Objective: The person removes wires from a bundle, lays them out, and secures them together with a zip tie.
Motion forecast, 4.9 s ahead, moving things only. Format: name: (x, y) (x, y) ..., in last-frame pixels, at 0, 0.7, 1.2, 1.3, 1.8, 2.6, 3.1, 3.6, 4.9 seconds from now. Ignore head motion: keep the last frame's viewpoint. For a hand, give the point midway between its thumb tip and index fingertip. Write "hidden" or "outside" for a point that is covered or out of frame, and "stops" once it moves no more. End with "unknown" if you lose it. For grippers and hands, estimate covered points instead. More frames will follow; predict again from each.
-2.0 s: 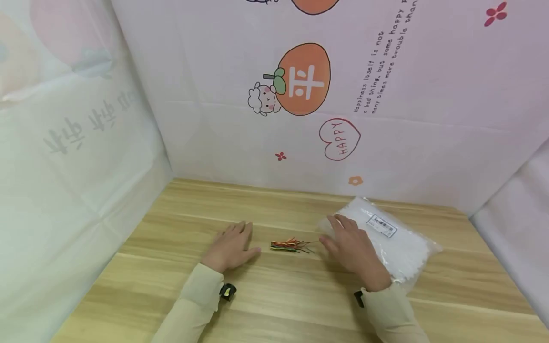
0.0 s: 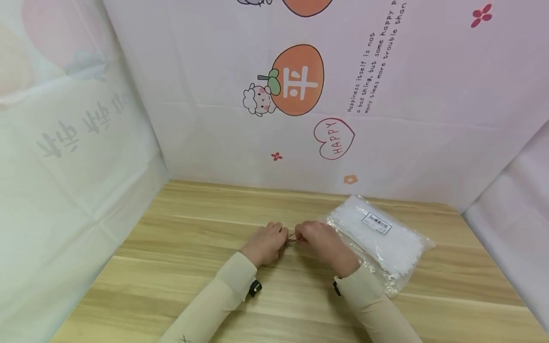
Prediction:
bundle of colored wires: (289, 238) (286, 241) (285, 244) (284, 245) (277, 249) (253, 247) (237, 246) (233, 245) (218, 244)
left hand: (288, 243) (291, 247) (286, 250) (285, 252) (277, 254) (254, 253) (240, 251) (239, 247) (219, 252)
right hand: (306, 242) (297, 242) (295, 245) (296, 245) (307, 244) (321, 240) (333, 239) (336, 240) (342, 242)

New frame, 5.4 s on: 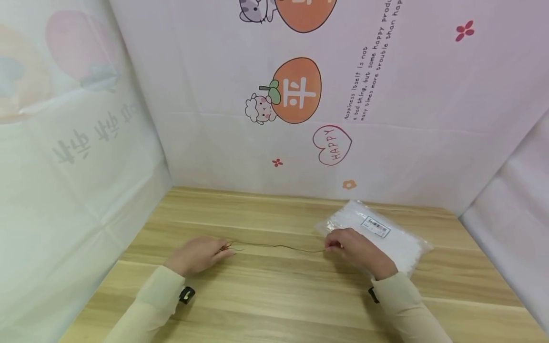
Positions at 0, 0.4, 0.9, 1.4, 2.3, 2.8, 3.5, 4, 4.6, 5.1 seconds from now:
bundle of colored wires: (226, 247) (237, 248) (253, 243) (263, 242) (280, 244) (282, 246) (265, 242) (253, 241) (238, 242) (234, 244)
left hand: (233, 255) (243, 255) (258, 250) (268, 250) (284, 252) (285, 253) (273, 246) (259, 248) (246, 242) (245, 244)
right hand: (332, 251) (329, 247) (321, 245) (310, 245) (294, 247) (299, 245) (315, 242) (328, 239) (340, 237) (347, 238)

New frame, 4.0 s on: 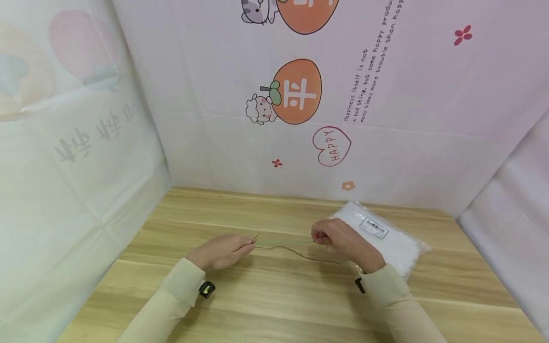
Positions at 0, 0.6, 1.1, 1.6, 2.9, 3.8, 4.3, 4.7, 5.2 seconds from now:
bundle of colored wires: (252, 241) (237, 242) (233, 244) (231, 244) (214, 245) (248, 244) (263, 245) (274, 246) (280, 250)
green wire: (284, 241) (282, 240) (284, 239) (285, 240) (274, 246) (280, 241) stops
left hand: (258, 248) (246, 242) (244, 244) (242, 246) (225, 248) (255, 252) (267, 252) (278, 252) (282, 258)
right hand: (327, 239) (339, 237) (346, 238) (346, 240) (342, 248) (330, 249) (316, 245) (300, 245) (293, 248)

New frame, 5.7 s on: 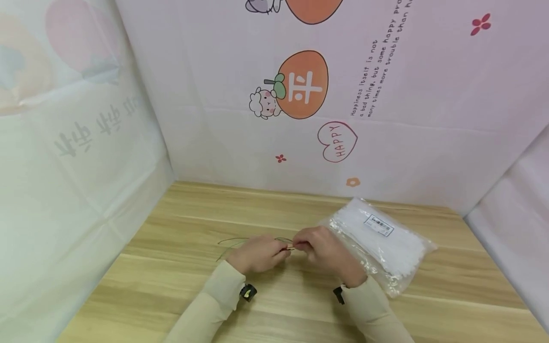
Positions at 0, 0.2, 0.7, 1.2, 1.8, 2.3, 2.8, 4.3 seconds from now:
bundle of colored wires: (287, 249) (282, 246) (283, 246) (278, 241) (273, 234) (261, 229) (253, 229) (213, 240)
orange wire: (292, 247) (297, 241) (294, 245) (297, 240) (296, 236) (295, 231) (294, 228) (289, 231)
left hand: (292, 256) (294, 248) (292, 251) (289, 247) (278, 242) (268, 237) (259, 235) (220, 246)
right hand: (301, 245) (313, 240) (306, 245) (316, 240) (326, 235) (334, 231) (343, 230) (365, 236)

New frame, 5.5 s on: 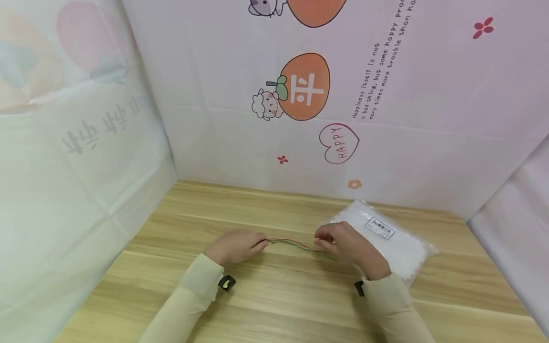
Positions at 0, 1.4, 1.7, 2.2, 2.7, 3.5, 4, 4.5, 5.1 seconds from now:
bundle of colored wires: (264, 241) (289, 251) (288, 252) (291, 251) (289, 253) (281, 244) (281, 244) (274, 245) (257, 237)
left hand: (268, 248) (300, 251) (298, 255) (298, 258) (296, 259) (288, 250) (284, 251) (281, 244) (264, 240)
right hand: (321, 243) (296, 254) (298, 253) (303, 250) (302, 251) (306, 246) (311, 244) (317, 241) (328, 236)

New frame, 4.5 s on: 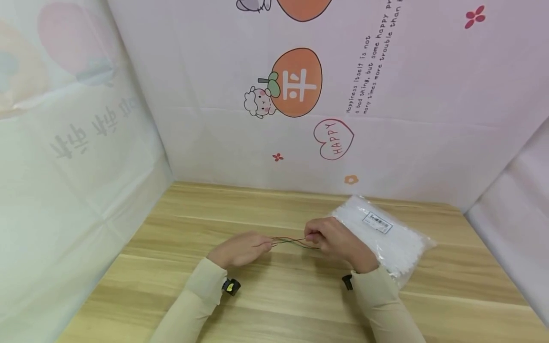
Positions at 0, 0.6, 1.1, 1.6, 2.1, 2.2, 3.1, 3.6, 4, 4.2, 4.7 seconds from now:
bundle of colored wires: (270, 244) (253, 236) (251, 235) (244, 234) (239, 231) (235, 230) (228, 228) (246, 235) (257, 240) (261, 243) (275, 250)
black wire: (290, 241) (286, 232) (287, 230) (288, 229) (287, 227) (287, 227) (276, 238) (278, 244) stops
left hand: (277, 243) (260, 240) (253, 241) (250, 240) (246, 236) (244, 235) (233, 233) (252, 240) (264, 246) (269, 249) (282, 256)
right hand: (314, 239) (325, 233) (332, 228) (340, 227) (346, 226) (346, 226) (331, 240) (324, 237) (311, 239) (303, 242) (285, 251)

